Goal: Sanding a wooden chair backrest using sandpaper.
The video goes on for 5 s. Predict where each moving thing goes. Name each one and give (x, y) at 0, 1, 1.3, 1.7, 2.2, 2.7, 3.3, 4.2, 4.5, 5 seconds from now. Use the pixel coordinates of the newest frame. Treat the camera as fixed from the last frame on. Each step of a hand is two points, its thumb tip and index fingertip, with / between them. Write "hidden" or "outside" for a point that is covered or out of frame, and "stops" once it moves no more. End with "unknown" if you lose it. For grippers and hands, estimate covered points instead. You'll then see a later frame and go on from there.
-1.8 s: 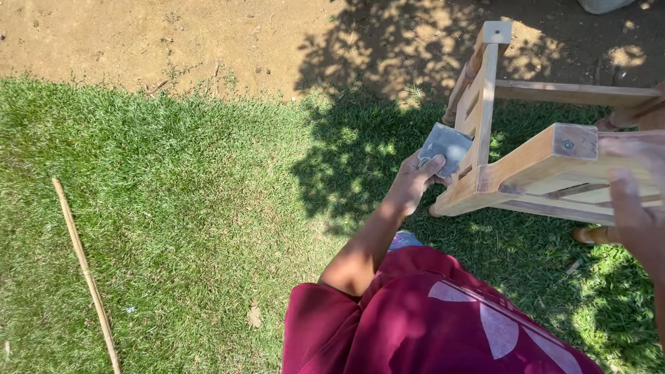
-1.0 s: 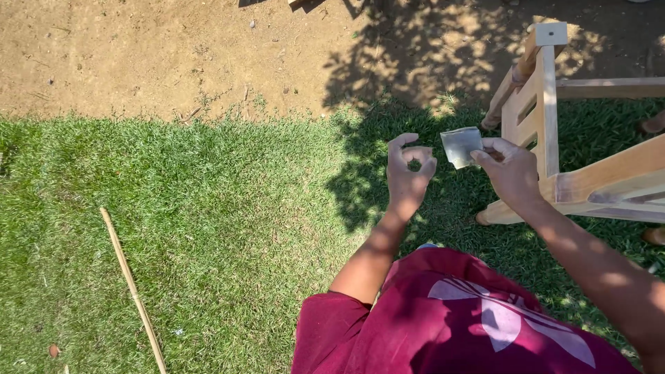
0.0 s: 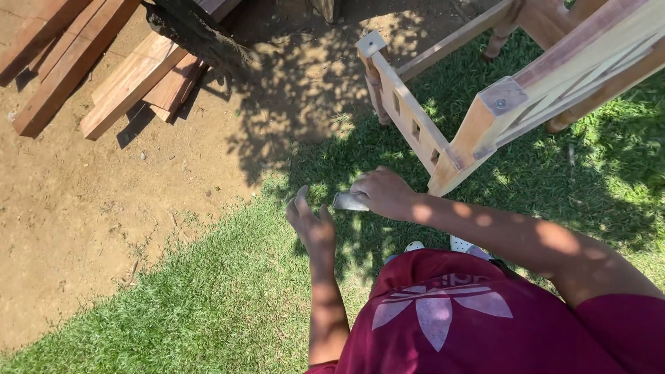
folded gray sandpaper: (350, 202) (395, 195) (477, 105) outside outside outside outside outside outside outside
left hand: (323, 204)/(312, 192) (384, 201)/(384, 197) (383, 180)/(377, 169) (434, 132)/(431, 123) (434, 90)/(425, 82) (431, 87)/(430, 86) (417, 91)/(414, 93) (424, 91)/(423, 87) stops
right hand: (358, 199)/(356, 194) (396, 206)/(382, 181) (489, 129)/(475, 97) (648, 12)/outside outside outside outside outside outside outside

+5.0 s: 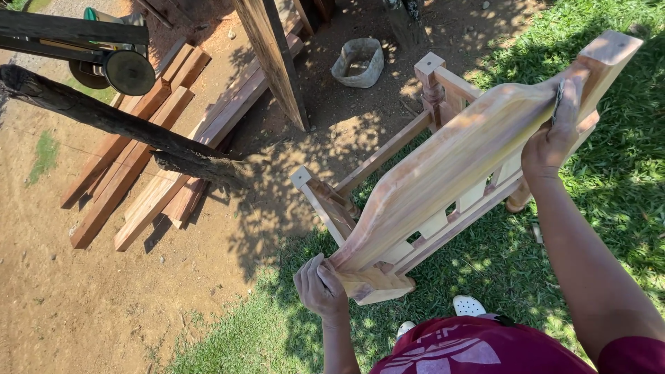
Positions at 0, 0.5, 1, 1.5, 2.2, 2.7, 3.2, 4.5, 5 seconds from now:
folded gray sandpaper: (557, 102) (564, 103) (532, 111) (544, 115) (570, 109) (515, 152) (561, 131) (533, 141) (561, 120)
left hand: (317, 265)/(319, 255) (316, 267)/(318, 256) (315, 265)/(318, 254) (317, 264)/(319, 254) (315, 268)/(319, 256) (329, 269)/(327, 261) (339, 275)/(340, 265) (332, 281)/(333, 269) (330, 282)/(334, 269)
right hand: (550, 102)/(564, 79) (571, 103)/(564, 88) (525, 127)/(551, 91) (548, 119)/(549, 96) (583, 106)/(579, 100) (513, 167)/(522, 132) (566, 128)/(576, 107) (524, 155)/(539, 132) (557, 128)/(567, 104)

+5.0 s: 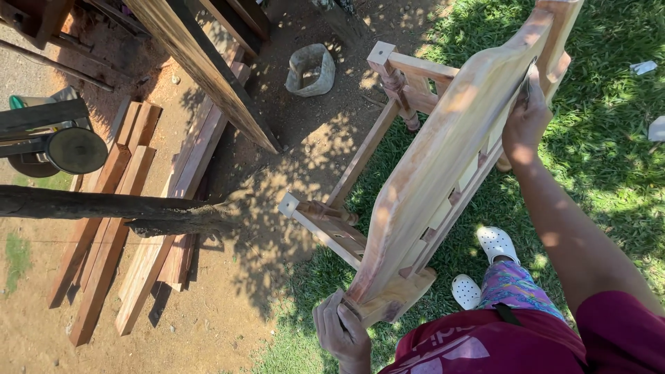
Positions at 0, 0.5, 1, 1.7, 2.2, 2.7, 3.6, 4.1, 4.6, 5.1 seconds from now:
folded gray sandpaper: (527, 83) (523, 80) (478, 127) (496, 92) (498, 89) (499, 94) (493, 125) (519, 99) (517, 103) (501, 115)
right hand: (525, 92)/(529, 66) (515, 96)/(526, 66) (492, 137)/(490, 104) (494, 118)/(495, 85) (484, 114)/(492, 83) (500, 112)/(502, 85) (493, 138)/(496, 111) (522, 114)/(529, 84) (514, 123)/(523, 91) (497, 134)/(503, 103)

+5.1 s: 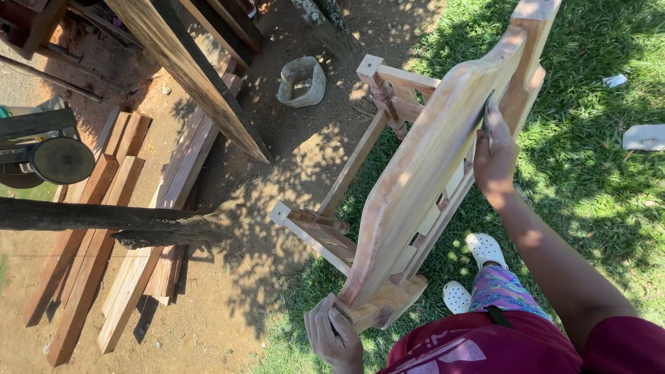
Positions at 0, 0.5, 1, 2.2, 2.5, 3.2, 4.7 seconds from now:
folded gray sandpaper: (487, 112) (514, 93) (501, 120) (478, 142) (491, 123) (454, 149) (447, 141)
left hand: (329, 309)/(330, 296) (327, 309)/(328, 297) (327, 309)/(330, 298) (331, 300)/(330, 289) (327, 302)/(323, 294) (327, 305)/(325, 298) (313, 312)/(314, 304)
right hand: (484, 131)/(490, 101) (504, 101)/(512, 76) (500, 122)/(505, 100) (469, 164)/(480, 130) (467, 148)/(485, 117) (450, 169)/(459, 140) (444, 181)/(434, 157)

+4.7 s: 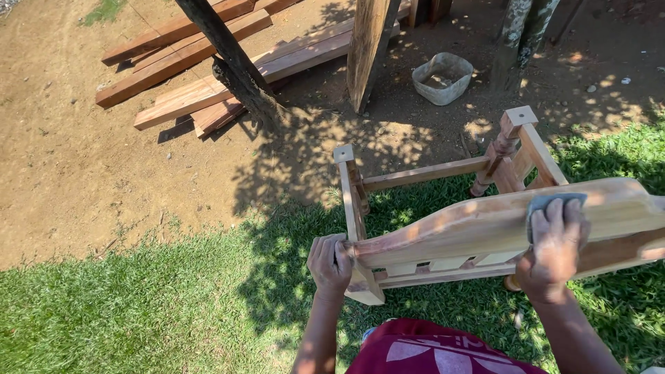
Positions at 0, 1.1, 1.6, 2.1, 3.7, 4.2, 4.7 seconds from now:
folded gray sandpaper: (554, 210) (492, 264) (432, 235) (449, 228) (462, 213) (461, 222) (431, 249)
left hand: (338, 242)/(343, 238) (479, 269)/(476, 256) (437, 239)/(428, 238) (450, 225)/(442, 236) (449, 215)/(440, 219) (449, 223)/(439, 230) (422, 249)/(412, 254)
right hand: (521, 238)/(531, 214) (519, 280)/(488, 282) (635, 190)/(622, 174) (613, 163)/(590, 164) unknown

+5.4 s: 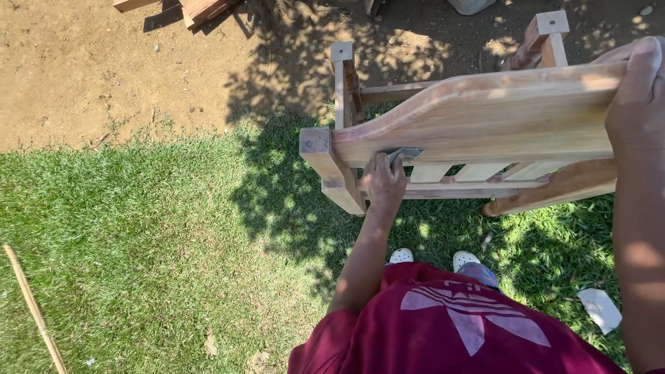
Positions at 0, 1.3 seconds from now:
folded gray sandpaper: (403, 156) (490, 130)
left hand: (396, 155)/(387, 158) (482, 134)/(475, 136)
right hand: (649, 67)/(609, 81) (568, 78)/(585, 64)

